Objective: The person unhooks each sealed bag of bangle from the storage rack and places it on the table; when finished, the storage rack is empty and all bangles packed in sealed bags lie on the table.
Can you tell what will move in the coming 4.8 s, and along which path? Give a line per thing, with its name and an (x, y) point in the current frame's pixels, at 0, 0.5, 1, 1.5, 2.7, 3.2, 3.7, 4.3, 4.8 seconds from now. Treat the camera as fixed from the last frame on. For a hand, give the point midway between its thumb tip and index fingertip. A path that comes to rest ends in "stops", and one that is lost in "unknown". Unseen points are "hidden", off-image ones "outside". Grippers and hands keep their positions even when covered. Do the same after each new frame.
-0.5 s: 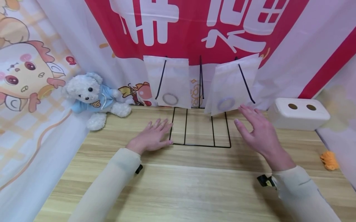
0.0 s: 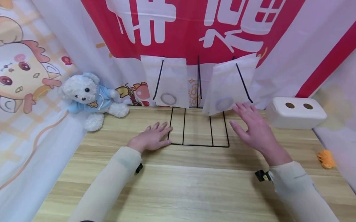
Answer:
white sealed bag with pale blue-violet bangle: (230, 85) (230, 85) (230, 85) (230, 85) (231, 84) (229, 87) (232, 89) (236, 97) (237, 104)
right hand: (229, 115) (238, 109) (243, 100) (246, 90) (253, 64) (253, 66) (257, 67) (262, 73) (266, 80)

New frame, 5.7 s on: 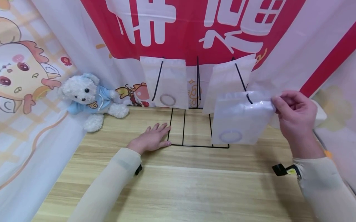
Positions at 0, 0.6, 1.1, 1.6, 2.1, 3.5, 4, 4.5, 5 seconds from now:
white sealed bag with pale blue-violet bangle: (242, 118) (246, 126) (260, 132) (271, 140) (266, 134) (251, 133) (251, 136) (251, 139) (250, 140)
right hand: (272, 94) (279, 101) (295, 111) (306, 121) (296, 114) (269, 107) (265, 111) (263, 115) (262, 118)

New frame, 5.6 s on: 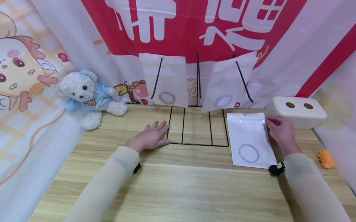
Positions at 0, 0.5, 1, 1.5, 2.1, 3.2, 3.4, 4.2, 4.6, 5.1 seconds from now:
white sealed bag with lavender bangle: (229, 83) (229, 83) (229, 83) (229, 83) (228, 85) (232, 90) (233, 91) (238, 101) (239, 108) (242, 114)
right hand: (264, 118) (266, 106) (267, 81) (259, 63) (253, 62) (259, 66) (260, 69) (269, 78) (272, 83) (277, 92)

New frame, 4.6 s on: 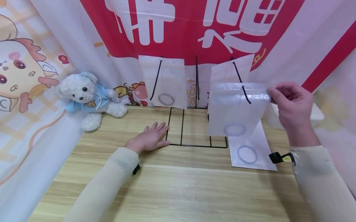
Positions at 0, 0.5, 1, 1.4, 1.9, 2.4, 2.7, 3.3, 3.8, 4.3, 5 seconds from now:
white sealed bag with lavender bangle: (238, 109) (240, 116) (242, 122) (246, 126) (256, 128) (280, 138) (296, 145) (305, 148) (301, 143) (290, 147) (288, 153)
right hand: (269, 85) (274, 94) (276, 100) (279, 104) (293, 108) (321, 118) (337, 125) (343, 130) (331, 118) (311, 116) unknown

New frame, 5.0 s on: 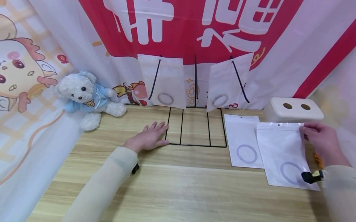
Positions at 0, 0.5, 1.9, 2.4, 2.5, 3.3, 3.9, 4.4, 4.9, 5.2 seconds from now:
white sealed bag with lavender bangle: (288, 154) (286, 156) (274, 158) stops

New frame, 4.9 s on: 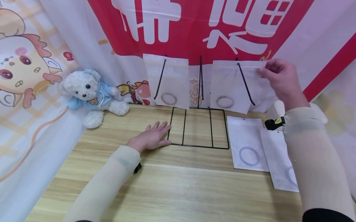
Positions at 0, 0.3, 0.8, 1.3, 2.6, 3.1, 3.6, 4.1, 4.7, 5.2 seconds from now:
white sealed bag with gray-brown bangle: (236, 86) (236, 87) (237, 90) (238, 99) (242, 116) (244, 123) (242, 133) (223, 148) (219, 144) (222, 141)
right hand: (255, 64) (255, 65) (257, 68) (261, 77) (271, 97) (274, 105) (275, 117) (250, 134) (242, 129) (246, 130)

